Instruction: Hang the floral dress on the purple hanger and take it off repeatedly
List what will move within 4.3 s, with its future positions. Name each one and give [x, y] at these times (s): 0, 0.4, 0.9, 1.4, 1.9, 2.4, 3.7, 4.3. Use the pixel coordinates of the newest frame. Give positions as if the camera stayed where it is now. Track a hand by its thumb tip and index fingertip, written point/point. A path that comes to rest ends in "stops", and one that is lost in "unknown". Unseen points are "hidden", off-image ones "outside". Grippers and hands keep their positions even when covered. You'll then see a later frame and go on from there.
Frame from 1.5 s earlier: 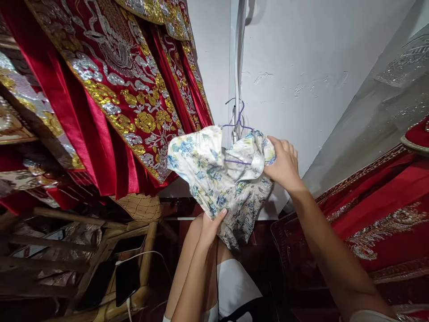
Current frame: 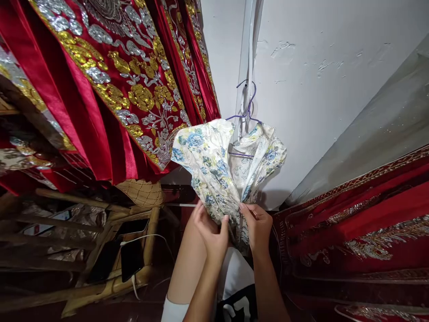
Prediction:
floral dress: [225, 179] [236, 171] [237, 173] [235, 173] [238, 171] [249, 178] [247, 187] [250, 232]
left hand: [223, 213]/[200, 204] [231, 209]/[231, 207] [233, 219]/[233, 218] [227, 217]/[226, 215] [243, 221]/[241, 224] [242, 176]/[245, 168] [208, 196]/[209, 197] [250, 218]/[251, 213]
right hand: [240, 204]/[239, 208] [235, 204]/[232, 207] [238, 195]/[244, 206] [226, 209]/[233, 222] [246, 160]/[259, 163] [257, 138]/[262, 148] [248, 212]/[249, 222] [258, 204]/[246, 208]

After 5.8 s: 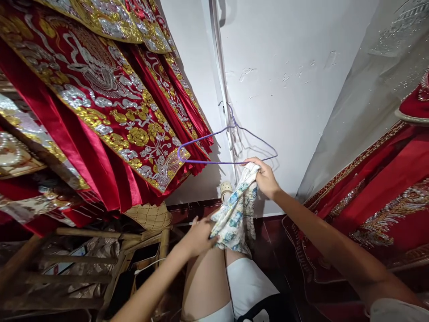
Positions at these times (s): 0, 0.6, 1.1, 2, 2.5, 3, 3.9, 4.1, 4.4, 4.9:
floral dress: [236, 213] [236, 214] [225, 194] [249, 185] [252, 185] [244, 189] [195, 257] [189, 202] [213, 178] [238, 196]
purple wire hanger: [229, 147] [245, 139] [251, 140] [242, 139] [239, 137] [231, 141] [193, 174] [198, 157] [220, 132] [236, 151]
left hand: [218, 237]/[220, 233] [199, 232]/[195, 227] [169, 173]/[176, 175] [202, 154]/[211, 149] [203, 146]/[204, 148] [193, 159]/[193, 161] [217, 138]/[230, 158] [231, 126]/[235, 137] [246, 105]/[257, 115] [219, 219]/[232, 214]
right hand: [249, 171]/[243, 166] [254, 169]/[245, 163] [260, 168]/[251, 166] [291, 146]/[293, 127] unknown

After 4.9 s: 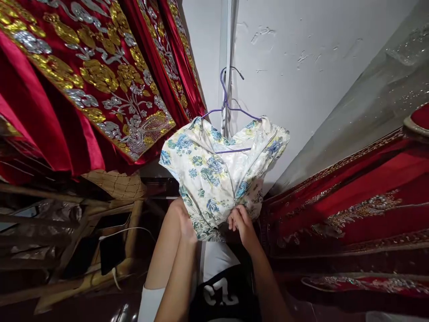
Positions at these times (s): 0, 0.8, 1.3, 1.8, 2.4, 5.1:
floral dress: [220, 179] [216, 176] [217, 174] [224, 168] [222, 167] [216, 181]
left hand: [196, 199]/[211, 196] [215, 215]/[216, 203] [186, 204]/[181, 201] [226, 208]/[227, 209] [219, 192]/[221, 186] [189, 174]/[181, 181]
right hand: [231, 210]/[231, 218] [225, 200]/[229, 211] [235, 207]/[239, 215] [230, 198]/[228, 206] [226, 141]/[222, 150] [240, 147]/[233, 143]

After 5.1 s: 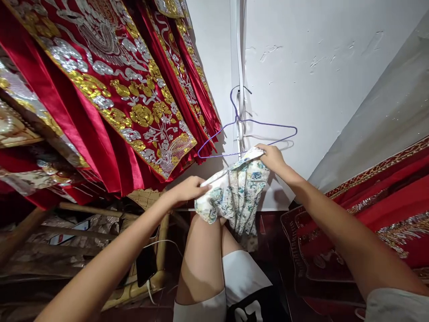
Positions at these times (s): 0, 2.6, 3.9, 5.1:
floral dress: [238, 192] [234, 184] [235, 185] [256, 174]
purple wire hanger: [245, 137] [252, 141] [248, 143] [248, 143]
left hand: [213, 188]/[205, 194] [209, 162]/[222, 164] [237, 215]/[229, 201] [258, 216]/[259, 222]
right hand: [259, 157]/[251, 153] [275, 162]/[286, 130] [250, 211]/[249, 215] [260, 215]/[264, 231]

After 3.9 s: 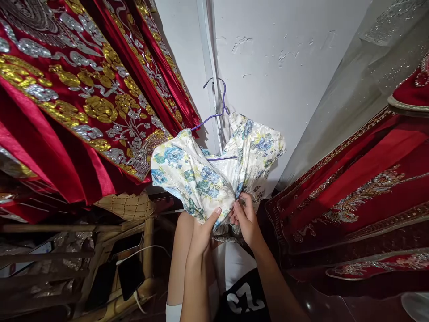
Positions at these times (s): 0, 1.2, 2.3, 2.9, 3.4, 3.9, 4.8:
floral dress: [218, 179] [237, 166] [222, 165] [224, 161] [227, 184] [245, 217] [231, 196]
purple wire hanger: [220, 136] [220, 136] [220, 136] [220, 136] [220, 136] [220, 136] [223, 127]
left hand: [221, 207]/[214, 195] [241, 206]/[243, 211] [222, 190]/[223, 183] [174, 125]/[176, 129] [187, 181]/[186, 181] [258, 219]/[260, 225] [210, 222]/[200, 226]
right hand: [233, 202]/[233, 206] [243, 204]/[247, 218] [228, 139]/[230, 150] [228, 165]/[233, 175] [238, 204]/[241, 216] unknown

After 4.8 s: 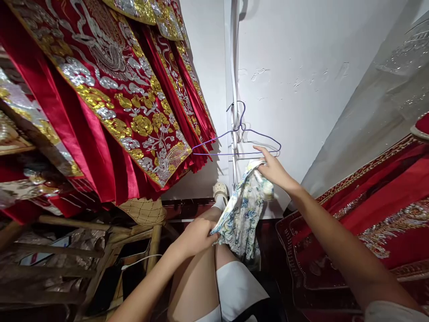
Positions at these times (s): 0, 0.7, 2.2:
floral dress: [243, 210] [238, 191] [244, 195]
purple wire hanger: [239, 143] [258, 148] [248, 151]
left hand: [220, 236]/[210, 239] [203, 171]/[201, 171] [208, 148]/[217, 145]
right hand: [259, 166]/[254, 148] [275, 172]/[277, 175] [283, 177]/[293, 143]

